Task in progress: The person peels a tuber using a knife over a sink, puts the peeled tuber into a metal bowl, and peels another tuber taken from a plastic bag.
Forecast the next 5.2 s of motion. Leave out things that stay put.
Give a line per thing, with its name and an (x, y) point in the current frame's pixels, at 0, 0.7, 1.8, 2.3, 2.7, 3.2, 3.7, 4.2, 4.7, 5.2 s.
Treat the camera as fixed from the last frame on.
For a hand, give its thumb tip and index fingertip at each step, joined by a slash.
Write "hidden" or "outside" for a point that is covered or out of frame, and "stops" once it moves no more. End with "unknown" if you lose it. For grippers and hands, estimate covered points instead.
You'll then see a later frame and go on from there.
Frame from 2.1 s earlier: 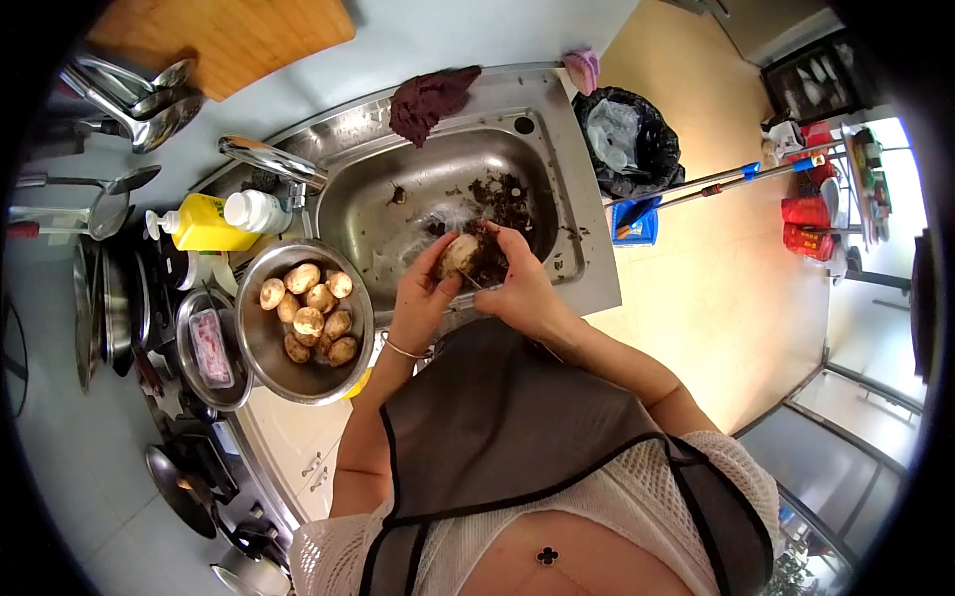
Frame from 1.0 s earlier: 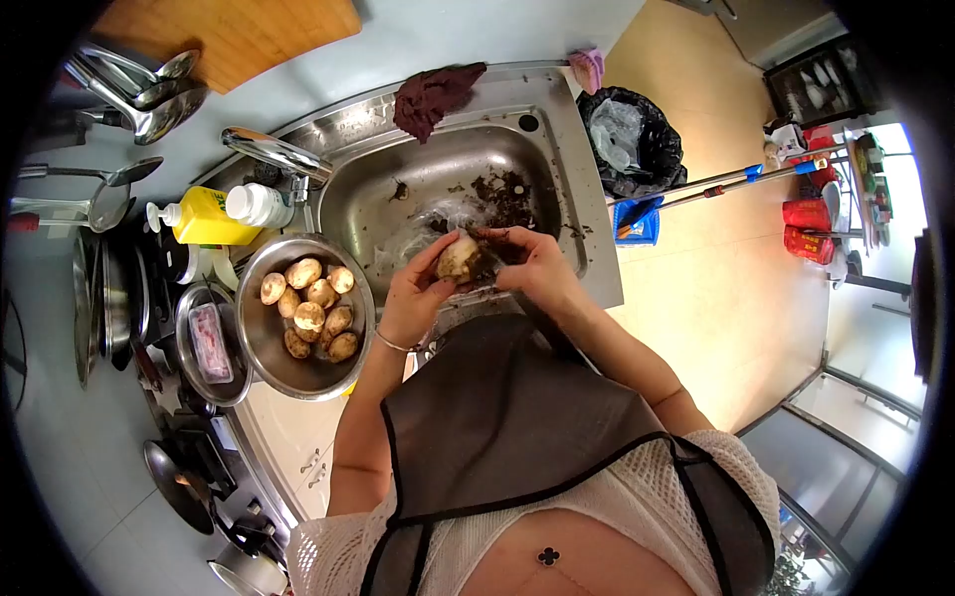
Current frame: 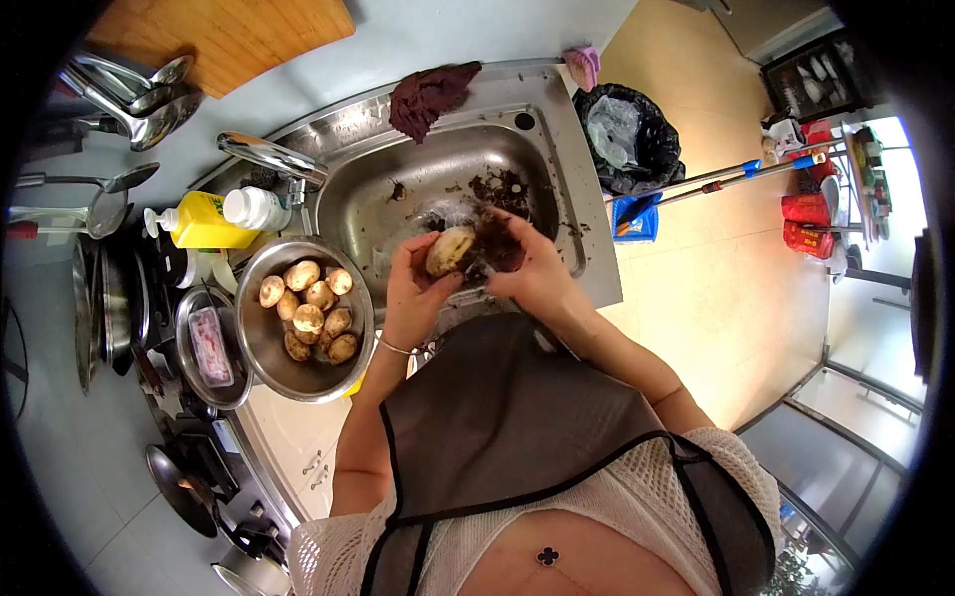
small metal knife: (486, 271) (486, 270) (493, 251) (472, 276) (480, 275) (467, 278) (495, 251) (495, 254) (489, 259) (474, 278)
right hand: (485, 275)/(486, 218) (489, 288)/(474, 240) (494, 280)/(477, 242) (477, 275)/(475, 227) (481, 286)/(466, 240) (476, 283)/(477, 229) (494, 275)/(474, 236) (490, 278)/(477, 241) (487, 277)/(472, 236) (480, 273)/(476, 227)

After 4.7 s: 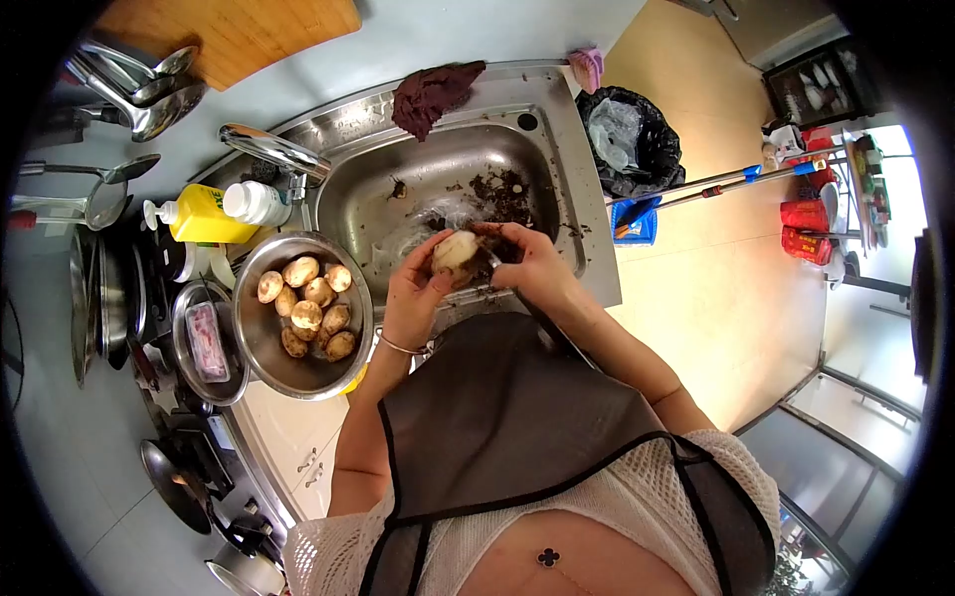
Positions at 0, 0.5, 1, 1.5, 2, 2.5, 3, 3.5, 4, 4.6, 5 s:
pale peeled tuber: (455, 255) (460, 249) (459, 255) (461, 258) (460, 257) (454, 278) (452, 261) (450, 257) (318, 310) hidden hidden
small metal knife: (491, 258) (476, 276) (485, 270) (498, 248) (476, 277) (486, 271) (489, 261) (488, 261) (509, 232) (518, 264) (550, 275)
clear plastic bag: (434, 222) (434, 222) (434, 222) (434, 222) (434, 222) (434, 222) (434, 222) (434, 222) (434, 222) (434, 242) (453, 232)
left hand: (454, 270)/(451, 233) (452, 264)/(451, 232) (462, 271)/(451, 232) (439, 261)/(452, 232) (443, 260)/(456, 235) (430, 282)/(451, 246) (455, 287)/(439, 243) (460, 282)/(440, 245) (331, 317)/(310, 294) (469, 245)/(470, 237) (461, 217)/(462, 207)
right hand: (489, 276)/(475, 235) (482, 272)/(478, 225) (485, 277)/(476, 228) (503, 271)/(480, 237) (486, 290)/(474, 233) (493, 291)/(469, 257) (496, 282)/(478, 242) (492, 280)/(472, 243) (505, 238)/(508, 196) (522, 275)/(516, 255) (548, 284)/(543, 264)

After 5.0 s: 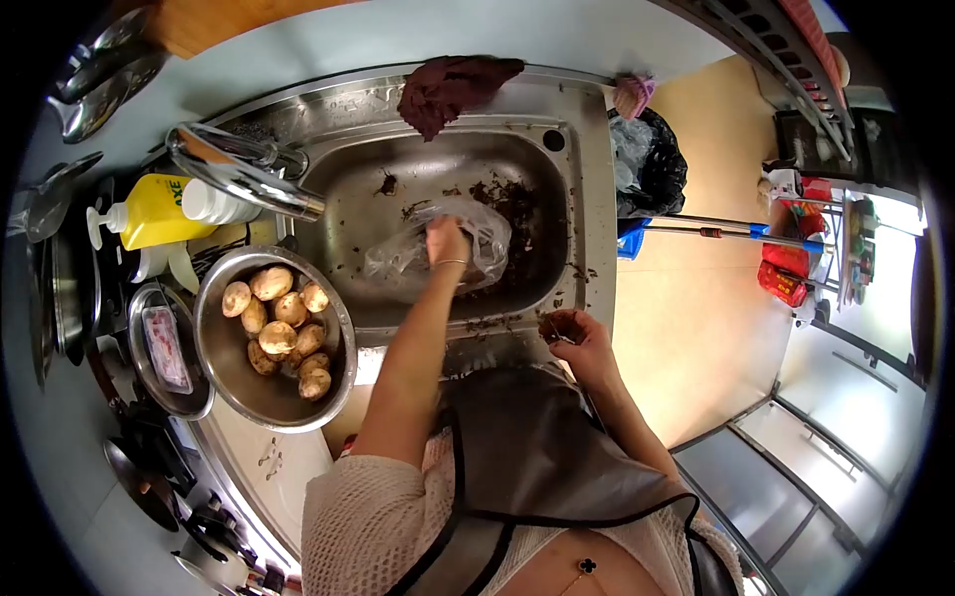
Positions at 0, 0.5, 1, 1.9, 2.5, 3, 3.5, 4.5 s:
small metal knife: (557, 334) (564, 334) (542, 336) (510, 325) (525, 300) (499, 329) (506, 342) (526, 313)
dark-skinned tuber: hidden hidden (419, 240) (472, 303) (475, 308) (478, 293) (489, 310) (469, 324)
clear plastic bag: (446, 247) (445, 246) (444, 251) (459, 233) stops
left hand: (458, 231)/(460, 220) (456, 238)/(436, 215) (441, 278)/(428, 251) (475, 331)/(479, 273) (467, 330)/(471, 281) (478, 327)/(476, 276) (490, 342)/(488, 284) (466, 351)/(472, 301)
right hand: (553, 345)/(550, 320) (564, 345)/(560, 318) (537, 358)/(521, 318) (509, 337)/(512, 270) (526, 332)/(504, 273) (500, 343)/(500, 275) (517, 336)/(526, 279) (514, 349)/(494, 300)

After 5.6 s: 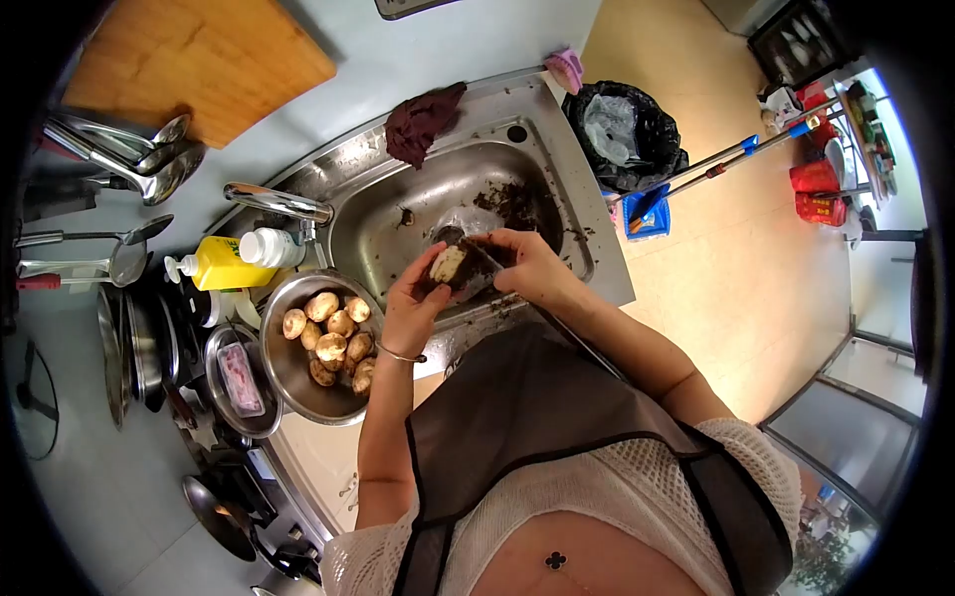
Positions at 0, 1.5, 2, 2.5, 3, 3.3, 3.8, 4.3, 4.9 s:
small metal knife: (489, 259) (491, 262) (485, 264) (468, 287) (469, 283) (481, 279) (467, 282) (473, 282) (472, 289)
right hand: (485, 289)/(466, 256) (492, 286)/(465, 244) (489, 286)/(466, 247) (480, 293)/(463, 239) (483, 286)/(472, 232) (487, 285)/(467, 243) (481, 284)/(471, 231) (488, 278)/(471, 234) (487, 292)/(462, 238)

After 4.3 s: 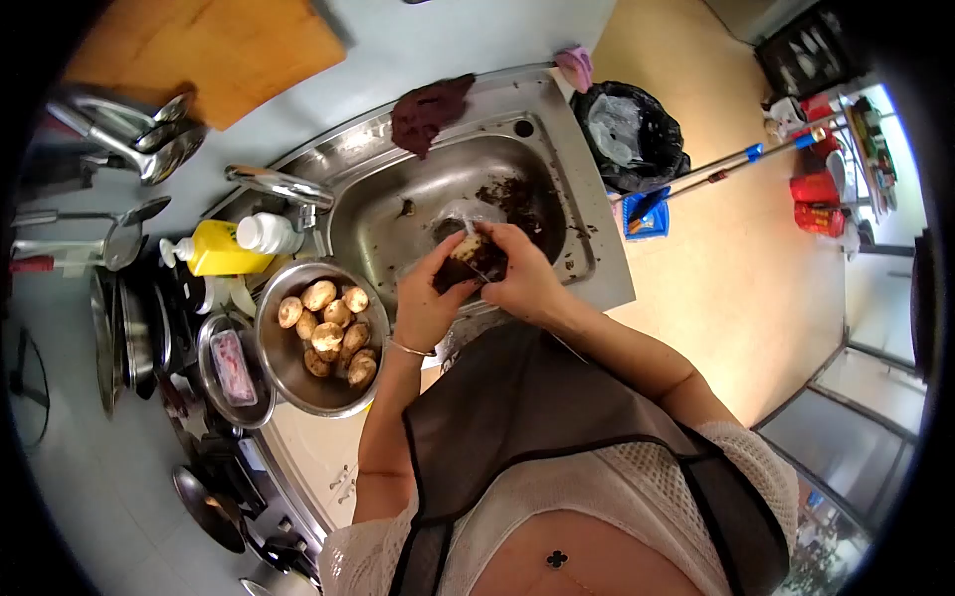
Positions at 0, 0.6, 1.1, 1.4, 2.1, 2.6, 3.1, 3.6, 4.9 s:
small metal knife: (479, 274) (478, 282) (481, 284) (477, 289) (479, 288) (494, 263) (490, 281) (505, 256) (494, 283)
dark-skinned tuber: (464, 255) (448, 262) (450, 263) (446, 264) (451, 270) (451, 271) (460, 270) (463, 272) (455, 266)
left hand: (472, 282)/(459, 237) (464, 288)/(449, 239) (461, 289)/(451, 243) (452, 289)/(447, 246) (442, 291)/(454, 249) (450, 293)/(453, 248) (472, 296)/(464, 247) (467, 301)/(458, 252) (462, 295)/(454, 254)
right hand: (494, 271)/(479, 226) (493, 285)/(470, 230) (487, 282)/(469, 235) (483, 291)/(467, 236) (481, 287)/(471, 254) (493, 283)/(481, 250) (499, 294)/(484, 245) (505, 281)/(487, 260) (490, 287)/(475, 246)

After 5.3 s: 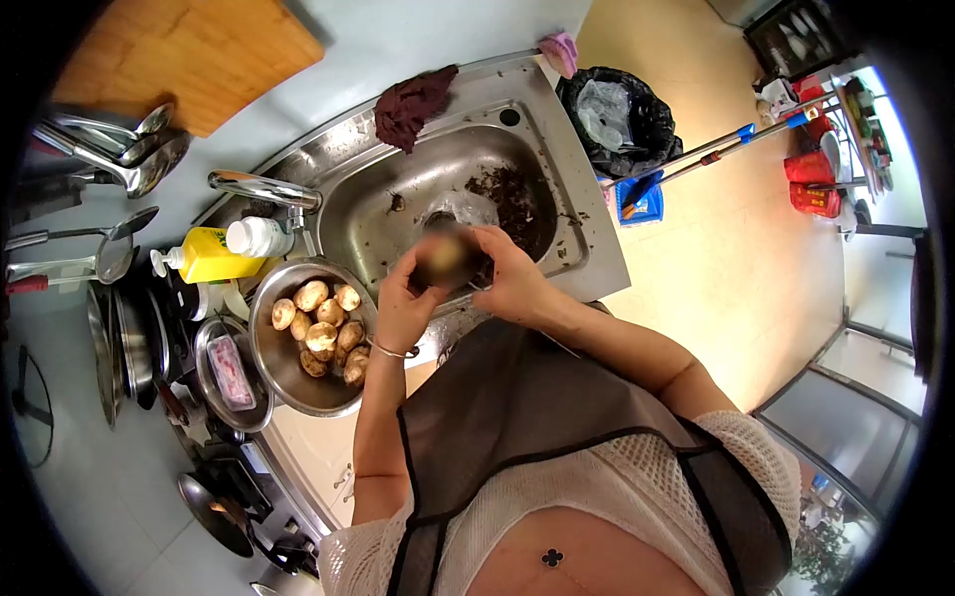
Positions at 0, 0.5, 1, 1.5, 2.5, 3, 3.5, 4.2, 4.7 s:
small metal knife: (475, 286) (481, 277) (470, 271) (467, 267) (479, 256) (486, 258) (483, 248) (484, 246) (474, 267)
dark-skinned tuber: (443, 259) (444, 266) (440, 267) (459, 245) (452, 262) (450, 261) (452, 256) (458, 251) (454, 242)
left hand: (450, 289)/(441, 243) (454, 287)/(443, 251) (446, 291)/(433, 250) (460, 264)/(450, 225) (444, 273)/(445, 241) (426, 260)/(447, 240) (451, 266)/(445, 233) (451, 261)/(449, 228) (452, 261)/(441, 226)
right hand: (474, 283)/(461, 234) (485, 276)/(470, 243) (488, 279)/(466, 250) (481, 275)/(475, 218) (487, 273)/(469, 246) (498, 256)/(494, 209) (485, 275)/(472, 246) (486, 266)/(471, 237) (481, 276)/(470, 210)

